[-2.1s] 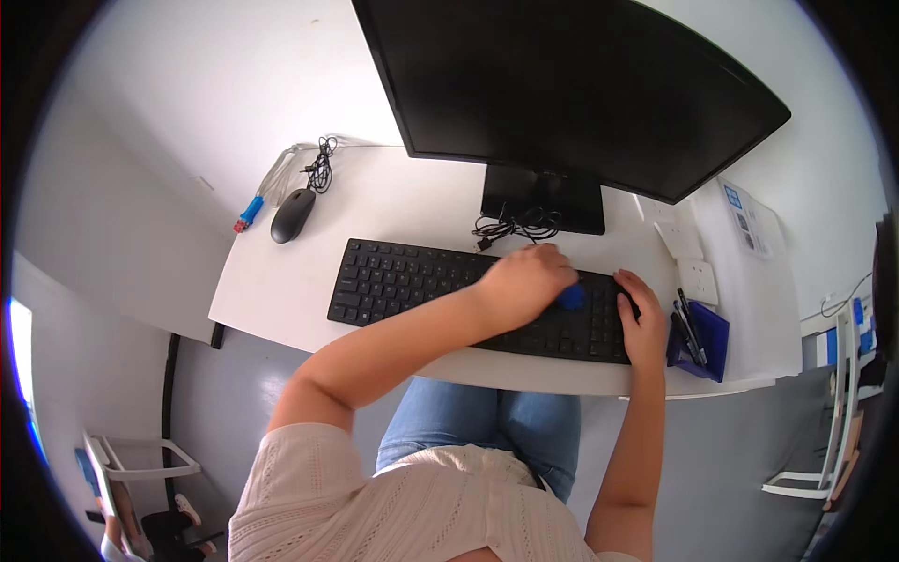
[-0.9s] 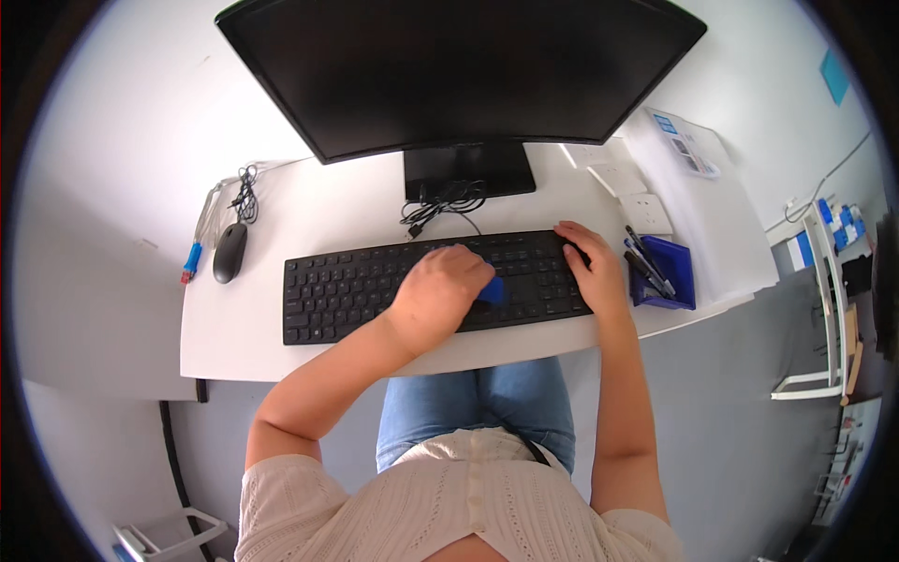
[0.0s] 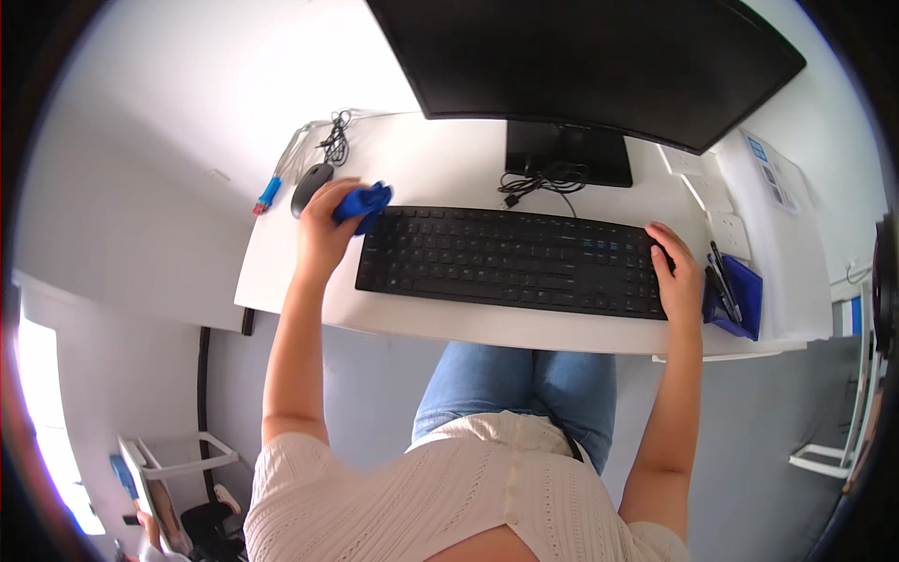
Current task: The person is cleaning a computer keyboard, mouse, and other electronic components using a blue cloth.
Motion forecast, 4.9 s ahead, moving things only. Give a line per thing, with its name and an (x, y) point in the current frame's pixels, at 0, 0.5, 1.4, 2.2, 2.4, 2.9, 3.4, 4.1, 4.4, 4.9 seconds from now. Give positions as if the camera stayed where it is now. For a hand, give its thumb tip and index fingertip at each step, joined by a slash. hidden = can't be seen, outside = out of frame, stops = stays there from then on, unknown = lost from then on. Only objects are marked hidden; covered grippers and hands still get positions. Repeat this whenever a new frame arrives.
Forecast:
blue cloth: (364, 205) (368, 295) (408, 284) (441, 267) (437, 312) (447, 213) (479, 339) (529, 266) (514, 333) (556, 223)
left hand: (360, 212)/(361, 187) (356, 304)/(370, 288) (391, 296)/(412, 280) (418, 276)/(447, 258) (423, 323)/(445, 307) (433, 227)/(454, 198) (461, 349)/(487, 337) (503, 274)/(538, 253) (495, 348)/(523, 333) (535, 234)/(564, 209)

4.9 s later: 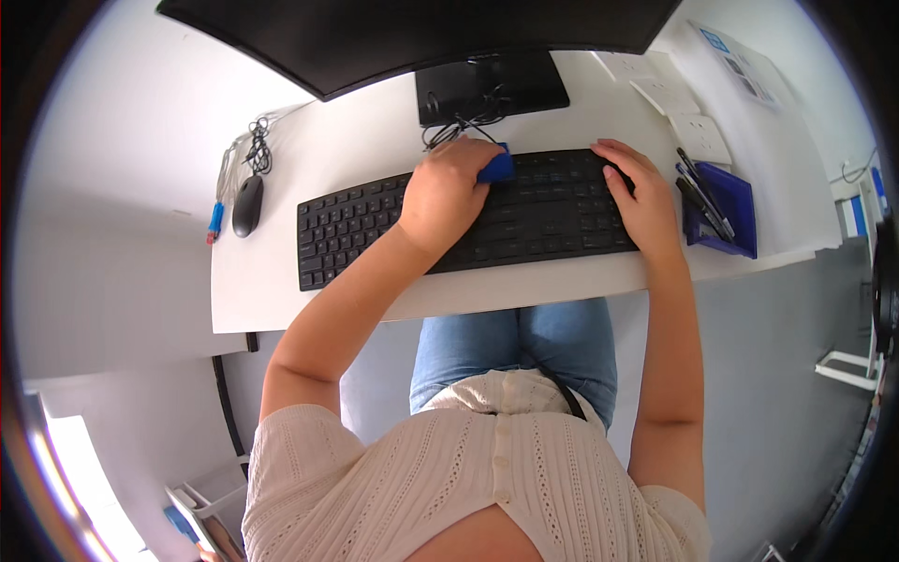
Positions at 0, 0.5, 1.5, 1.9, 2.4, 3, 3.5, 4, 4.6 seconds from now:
blue cloth: (496, 166) (520, 303) (448, 196) (540, 170) (618, 158) (636, 285) (605, 184) (622, 178) (609, 287)
left hand: (476, 183)/(500, 148) (496, 321)/(531, 302) (438, 238)/(406, 195) (440, 241)/(409, 198) (438, 238)/(413, 196) stops
right hand: (610, 167)/(600, 146) (611, 166)/(602, 145) (471, 206)/(449, 186) (552, 180)/(549, 169) (638, 178)/(623, 148) (650, 304)/(641, 273) (619, 202)/(617, 190) (642, 190)/(629, 164) (620, 303)/(614, 277)

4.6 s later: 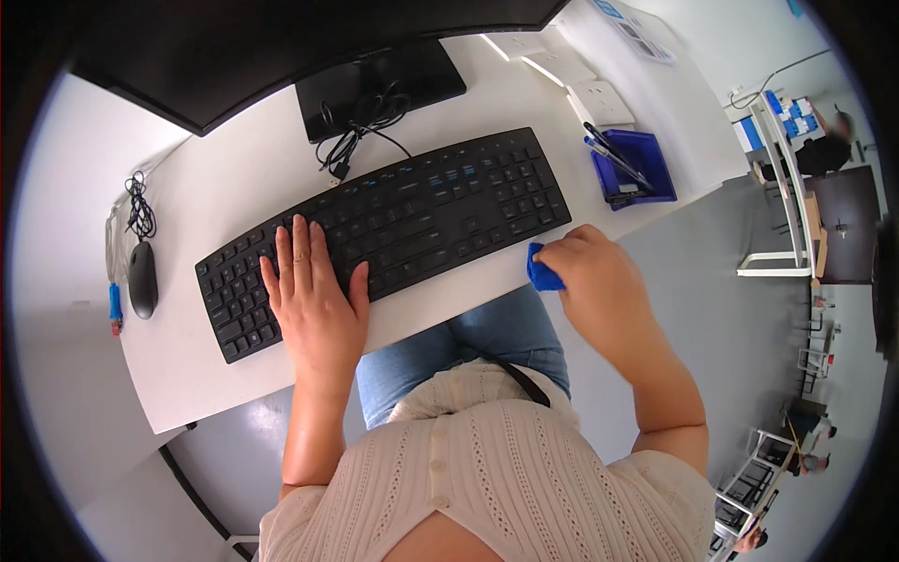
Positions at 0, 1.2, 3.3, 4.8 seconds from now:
blue cloth: (542, 268) (458, 148) (453, 194) (182, 309)
right hand: (557, 281)/(545, 257) (481, 157)/(468, 131) (470, 205)/(467, 191) (205, 311)/(202, 297)

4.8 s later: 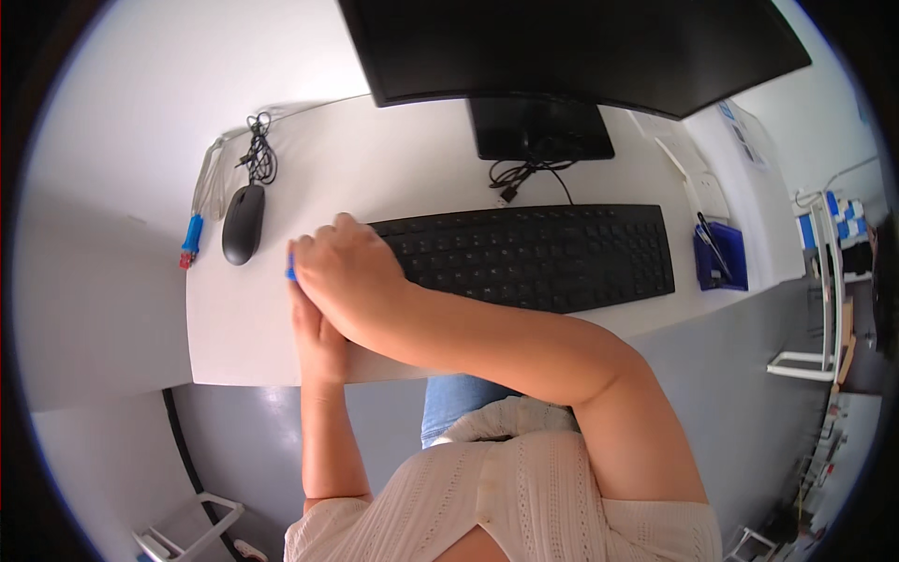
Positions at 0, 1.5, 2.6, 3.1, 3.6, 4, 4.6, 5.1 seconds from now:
blue cloth: (291, 267) (373, 315) (426, 276) (471, 203) (548, 366) (383, 330) (475, 291) (569, 296)
left hand: (335, 285)/(300, 241) (341, 278)/(357, 238) (372, 272)/(369, 234) (371, 271)/(365, 231) (367, 271)/(364, 234) (377, 282)/(364, 232) stops
right hand: (317, 277)/(320, 262) (395, 350)/(377, 322) (452, 286)/(426, 262) (489, 227)/(462, 201) (562, 376)/(551, 359) (420, 322)/(420, 313) (500, 306)/(496, 267) (582, 295)/(580, 288)

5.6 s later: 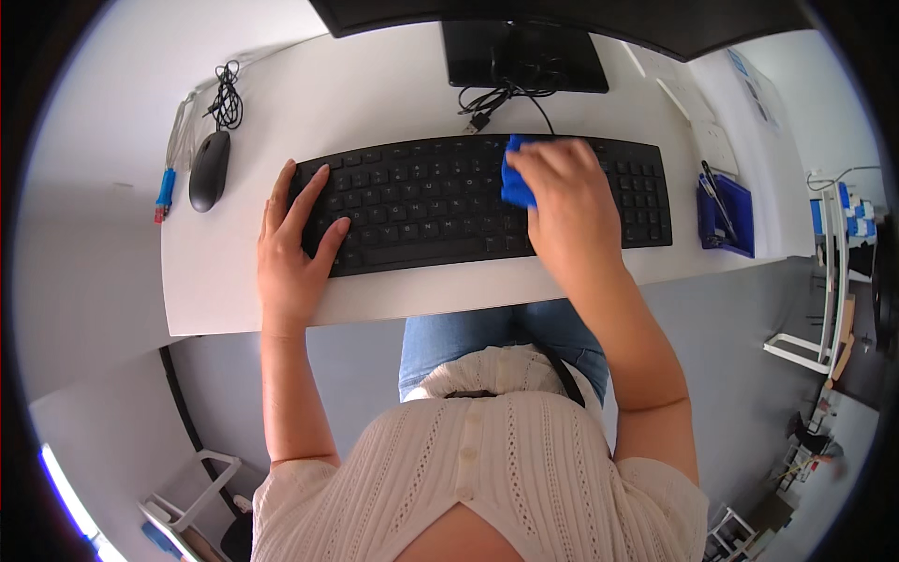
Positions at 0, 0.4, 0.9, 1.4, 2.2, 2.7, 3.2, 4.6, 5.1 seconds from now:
blue cloth: (517, 174) (525, 176) (498, 333) (453, 288) (346, 159) (298, 225) (309, 318) (527, 155) (612, 243)
left hand: (340, 221)/(321, 170) (334, 225)/(318, 174) (337, 227)/(322, 176) (338, 219)/(322, 174) (287, 216)/(258, 173) (270, 216)/(239, 186) (260, 215)/(227, 193) (495, 193)/(497, 139) (493, 192)/(488, 138)
right hand: (533, 186)/(520, 160) (540, 192)/(519, 149) (513, 336)/(486, 322) (472, 293)/(450, 281) (362, 172)/(336, 143) (316, 234)/(296, 211) (334, 350)/(314, 338) (544, 171)/(550, 157) (619, 270)/(606, 231)

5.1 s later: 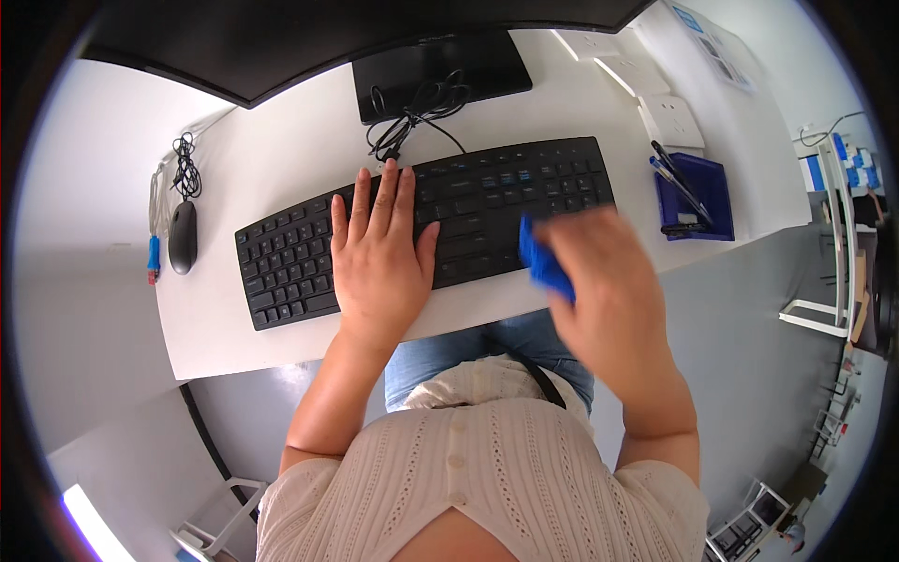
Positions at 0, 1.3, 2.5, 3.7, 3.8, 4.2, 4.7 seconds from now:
blue cloth: (544, 260) (562, 145) (591, 240) (568, 148) (543, 138) (565, 324) (488, 242)
right hand: (555, 288)/(534, 249) (579, 155)/(580, 151) (600, 252)/(600, 232) (581, 168)/(568, 136) (556, 154)/(542, 126) (590, 328)/(563, 297) (504, 255)/(493, 223)

